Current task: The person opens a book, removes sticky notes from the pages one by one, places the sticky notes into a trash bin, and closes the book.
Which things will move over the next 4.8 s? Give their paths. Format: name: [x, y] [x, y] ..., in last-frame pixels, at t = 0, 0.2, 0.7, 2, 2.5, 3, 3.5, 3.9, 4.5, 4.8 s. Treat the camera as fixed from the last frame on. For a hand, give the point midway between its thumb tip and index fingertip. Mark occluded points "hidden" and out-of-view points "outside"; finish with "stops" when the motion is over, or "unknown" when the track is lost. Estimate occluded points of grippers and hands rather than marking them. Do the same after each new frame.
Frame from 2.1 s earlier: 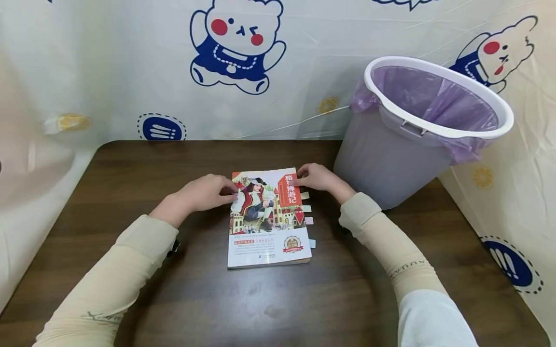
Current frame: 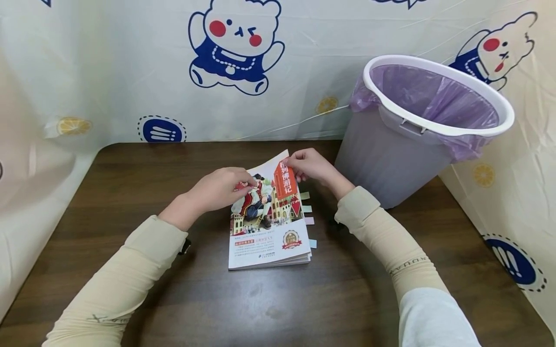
illustrated paperback book: [268, 215] [268, 215] [267, 219] [267, 219] [265, 219] [261, 218] [247, 216] [241, 216] stops
left hand: [246, 191] [261, 194] [288, 209] [277, 204] [259, 196] [220, 200] [192, 205] [182, 213] [171, 221] [169, 224]
right hand: [277, 166] [275, 164] [273, 163] [280, 174] [278, 186] [275, 195] [276, 202] [276, 208] [274, 212] [274, 214]

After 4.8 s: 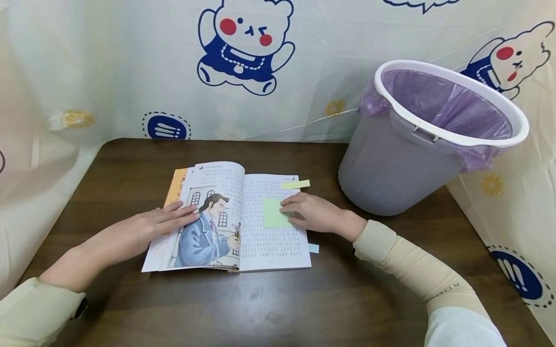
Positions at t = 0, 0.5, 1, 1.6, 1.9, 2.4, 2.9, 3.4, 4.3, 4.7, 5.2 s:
green square sticky note: [278, 213] [278, 213] [278, 213] [278, 213] [278, 213] [278, 213] [278, 213] [277, 209] [279, 203] [282, 198] [285, 194]
left hand: [172, 224] [195, 221] [211, 220] [223, 209] [229, 203] [240, 212] [241, 224] stops
right hand: [277, 216] [276, 219] [273, 221] [267, 218] [267, 217] [269, 218] [269, 218] [274, 218] [285, 205] [288, 204] [292, 202]

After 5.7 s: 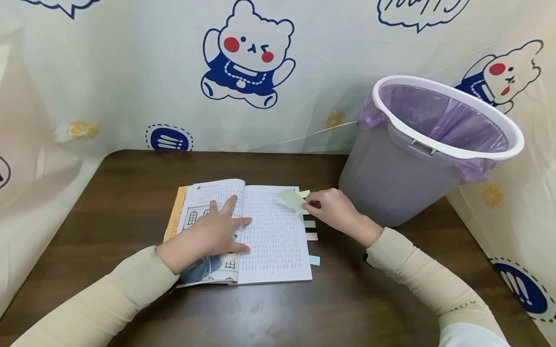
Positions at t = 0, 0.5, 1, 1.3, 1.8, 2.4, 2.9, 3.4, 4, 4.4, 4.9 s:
green square sticky note: [292, 200] [293, 193] [298, 188] [302, 185] [309, 179] [321, 164] [348, 140] [403, 105] [453, 97] [442, 108] [425, 128]
right hand: [297, 208] [298, 203] [304, 199] [308, 196] [316, 190] [329, 178] [358, 157] [412, 125] [461, 109] [453, 117] [443, 125]

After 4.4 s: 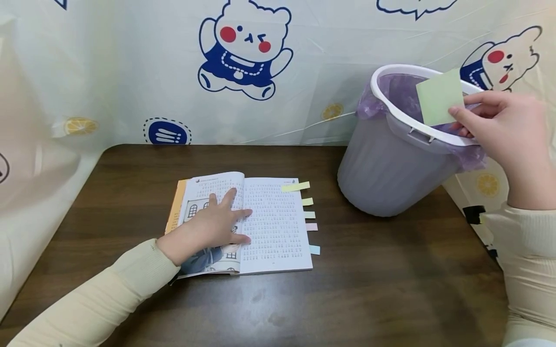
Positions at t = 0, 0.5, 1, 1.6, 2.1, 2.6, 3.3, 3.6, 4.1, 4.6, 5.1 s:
green square sticky note: [440, 97] [423, 118] hidden hidden hidden hidden hidden hidden hidden hidden hidden
right hand: [451, 106] [441, 115] [439, 115] [442, 94] [423, 90] [368, 112] [304, 154] [295, 170] [289, 180] [286, 186] [286, 187]

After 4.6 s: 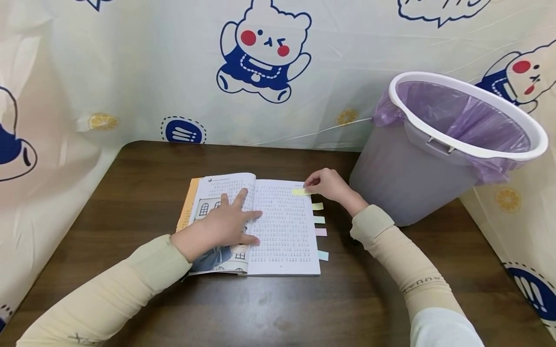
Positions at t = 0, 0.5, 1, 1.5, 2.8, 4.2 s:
right hand: [297, 189] [298, 190] [300, 192] [301, 192] [305, 190] [311, 185]

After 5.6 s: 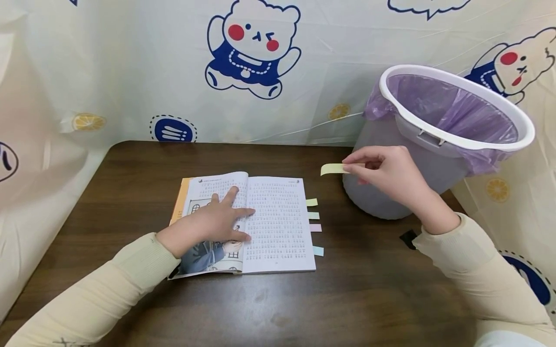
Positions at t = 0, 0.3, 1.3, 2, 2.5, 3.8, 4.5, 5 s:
yellow sticky tab: [335, 169] [350, 166] [424, 105] [446, 105] [443, 110] hidden hidden hidden
right hand: [337, 169] [353, 166] [437, 109] [457, 107] [450, 112] [450, 108] [439, 91] [358, 128]

